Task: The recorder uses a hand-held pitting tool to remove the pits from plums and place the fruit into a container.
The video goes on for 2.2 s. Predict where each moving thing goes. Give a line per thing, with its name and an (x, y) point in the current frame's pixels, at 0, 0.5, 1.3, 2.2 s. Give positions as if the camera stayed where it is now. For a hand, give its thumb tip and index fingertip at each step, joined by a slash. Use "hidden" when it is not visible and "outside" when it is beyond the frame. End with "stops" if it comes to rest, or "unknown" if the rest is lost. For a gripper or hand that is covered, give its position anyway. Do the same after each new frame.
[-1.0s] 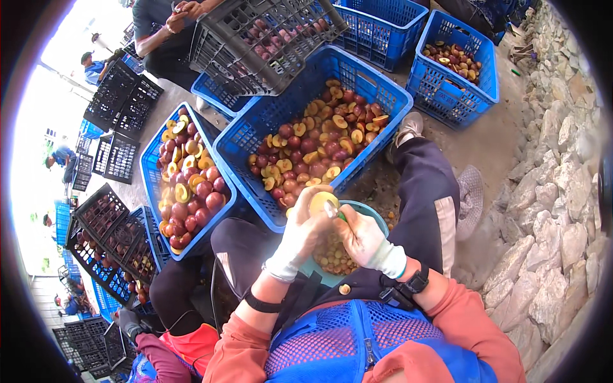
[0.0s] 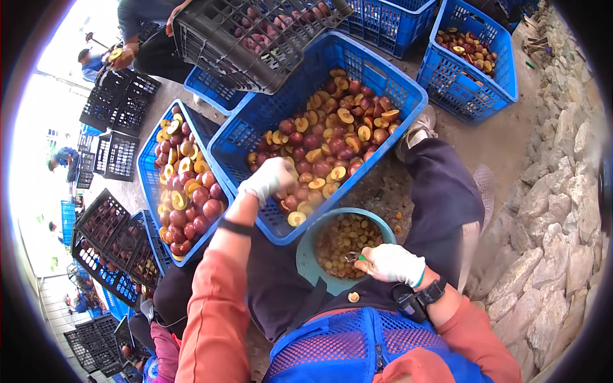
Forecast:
green-handled pitting tool: (356, 257) (350, 245) (376, 201) (350, 234)
yellow-fleshed plum half: hidden hidden (323, 240) (336, 224)
left hand: (296, 182)/(291, 178) (276, 190)/(271, 192) (330, 235)/(340, 220) (346, 237)/(338, 208)
right hand: (357, 264)/(371, 261) (349, 257)/(361, 250) (357, 231)/(357, 214) (350, 242)/(356, 235)

